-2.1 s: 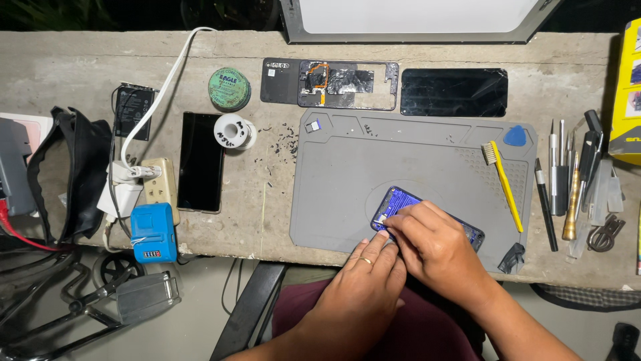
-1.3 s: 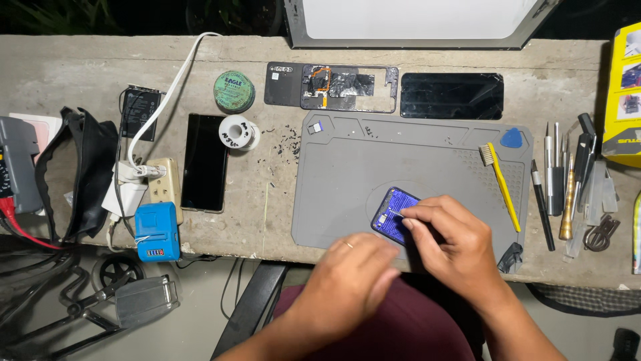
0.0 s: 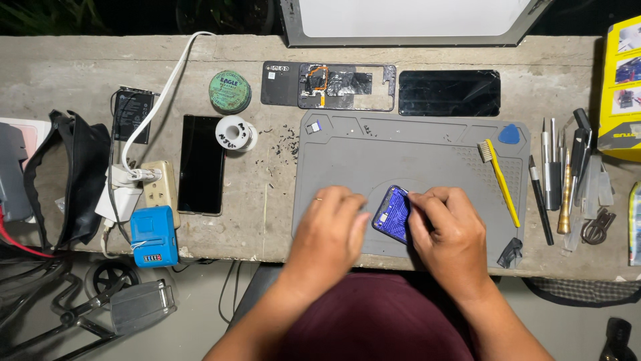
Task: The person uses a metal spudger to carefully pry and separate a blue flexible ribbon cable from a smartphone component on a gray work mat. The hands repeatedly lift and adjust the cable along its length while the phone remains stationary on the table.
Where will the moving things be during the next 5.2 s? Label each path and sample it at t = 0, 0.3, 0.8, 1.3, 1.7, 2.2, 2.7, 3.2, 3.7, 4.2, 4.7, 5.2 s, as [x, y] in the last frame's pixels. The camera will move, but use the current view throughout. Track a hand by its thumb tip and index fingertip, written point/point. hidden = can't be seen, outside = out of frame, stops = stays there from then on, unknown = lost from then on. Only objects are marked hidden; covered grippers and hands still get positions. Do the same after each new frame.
left hand: [366, 214]/[364, 200] [392, 217]/[387, 194] [390, 217]/[383, 196] [390, 218]/[383, 196] [390, 219]/[383, 196] [390, 219]/[383, 197] [391, 189]/[395, 185] [382, 194]/[392, 185] [381, 190]/[390, 182] [380, 186]/[385, 183] [342, 177]/[339, 189] [394, 220]/[384, 199]

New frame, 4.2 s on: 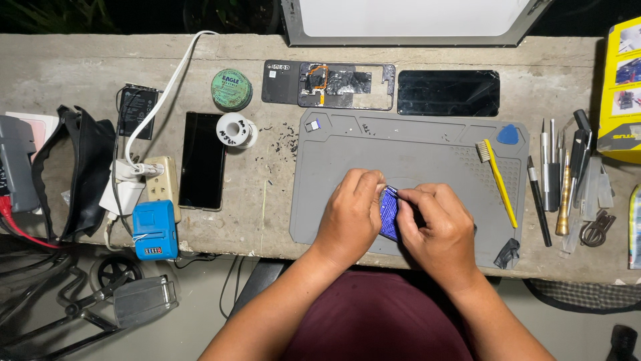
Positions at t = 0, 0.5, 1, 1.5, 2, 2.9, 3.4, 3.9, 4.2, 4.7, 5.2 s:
metal spudger with black handle: [398, 194] [397, 194] [396, 195] [394, 194] [393, 193] [395, 192] [395, 192] [391, 204] [387, 206] [393, 195] [394, 192]
left hand: [378, 184]/[383, 182] [340, 175]/[337, 187] [391, 219]/[381, 197] [397, 225]/[383, 205] [395, 225]/[383, 205] [395, 225]/[382, 205] [396, 225]/[382, 208] [379, 205]/[382, 195] [348, 186]/[350, 189] [373, 214]/[366, 196] [391, 230]/[376, 202]
right hand: [405, 199]/[400, 194] [406, 199]/[400, 195] [405, 199]/[400, 198] [407, 193]/[401, 200] [405, 195]/[402, 201] [405, 192]/[403, 193] [409, 191]/[405, 193] [399, 207]/[393, 203] [396, 209]/[388, 205] [408, 202]/[399, 197] [406, 199]/[399, 200]

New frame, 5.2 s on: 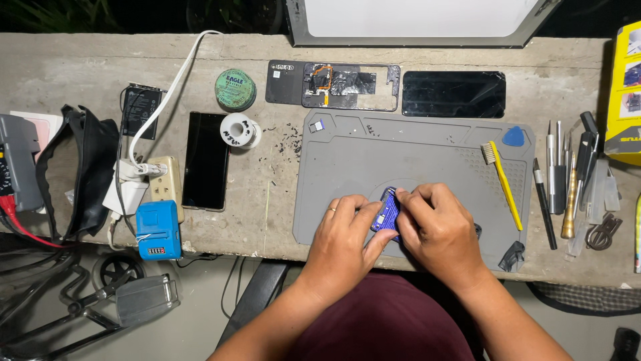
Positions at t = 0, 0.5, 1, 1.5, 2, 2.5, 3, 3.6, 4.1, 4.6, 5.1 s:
right hand: [408, 200]/[402, 201] [405, 201]/[398, 193] [404, 201]/[399, 195] [406, 199]/[401, 193] [409, 197]/[401, 199] [411, 194]/[402, 194] [412, 194]/[402, 196] [407, 196]/[402, 190] stops

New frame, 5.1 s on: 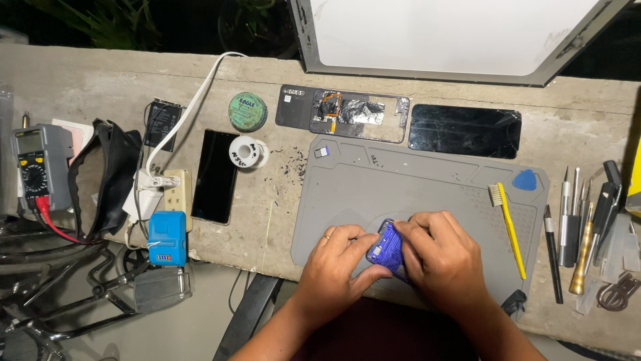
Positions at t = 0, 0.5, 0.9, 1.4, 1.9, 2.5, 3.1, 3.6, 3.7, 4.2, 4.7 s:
left hand: [391, 272]/[376, 236] [390, 272]/[376, 236] [390, 273]/[376, 237] [391, 274]/[376, 237] [391, 273]/[374, 240] [390, 275]/[374, 241] [390, 276]/[373, 244] [387, 275]/[372, 240] [381, 267]/[370, 234] [373, 232]/[382, 232] [354, 235]/[359, 227]
right hand: [407, 229]/[398, 223] [406, 228]/[397, 226] [407, 229]/[397, 225] [407, 229]/[398, 227] [404, 233]/[394, 229] [400, 234]/[393, 229] [406, 236]/[395, 231] [408, 228]/[400, 228] [410, 228]/[402, 225] [399, 241]/[388, 238] [386, 243]/[381, 235]

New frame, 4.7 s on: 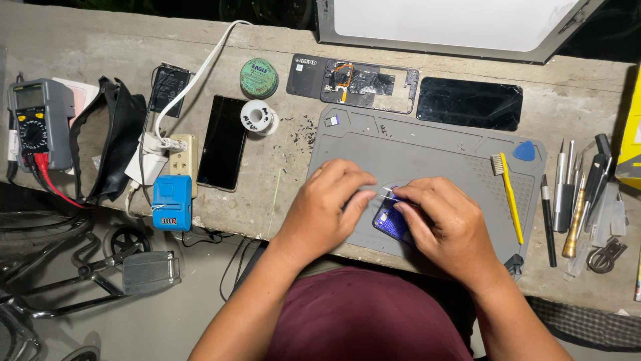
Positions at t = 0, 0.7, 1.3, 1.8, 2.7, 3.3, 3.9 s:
metal spudger with black handle: [394, 194] [391, 203] [399, 197] [391, 204] [423, 204] [462, 202] [478, 206]
left hand: [370, 192]/[374, 185] [378, 203]/[373, 205] [338, 174]/[335, 174] [371, 203]/[374, 203] [347, 194]/[350, 200] [361, 193]/[367, 180] [395, 240]/[424, 196]
right hand: [400, 201]/[395, 193] [395, 206]/[390, 200] [404, 204]/[399, 195] [398, 211]/[394, 200] [423, 209]/[421, 197] [470, 207]/[465, 198] [488, 212]/[481, 201]

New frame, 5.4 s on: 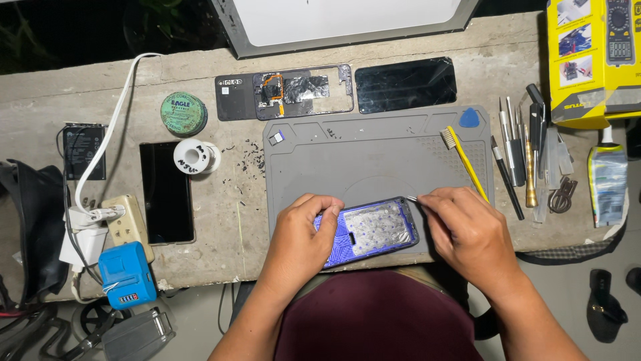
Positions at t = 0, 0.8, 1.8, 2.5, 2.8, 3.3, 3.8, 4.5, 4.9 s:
metal spudger with black handle: [421, 204] [422, 206] [418, 231] [410, 228] [408, 226] [406, 223] [404, 212] [415, 217] [412, 204]
left hand: [331, 208]/[342, 207] [332, 216]/[334, 209] [377, 264]/[371, 206] [376, 264]/[371, 208] [377, 263]/[370, 209] [385, 259]/[369, 210] [381, 263]/[370, 209] [379, 263]/[369, 209] [375, 263]/[370, 211]
right hand: [430, 203]/[421, 205] [431, 210]/[422, 198] [416, 225]/[412, 217] [407, 218]/[402, 212] [406, 220]/[402, 212] [406, 217]/[402, 209] [400, 209]/[404, 211] [411, 213]/[406, 200] [419, 211]/[410, 190]

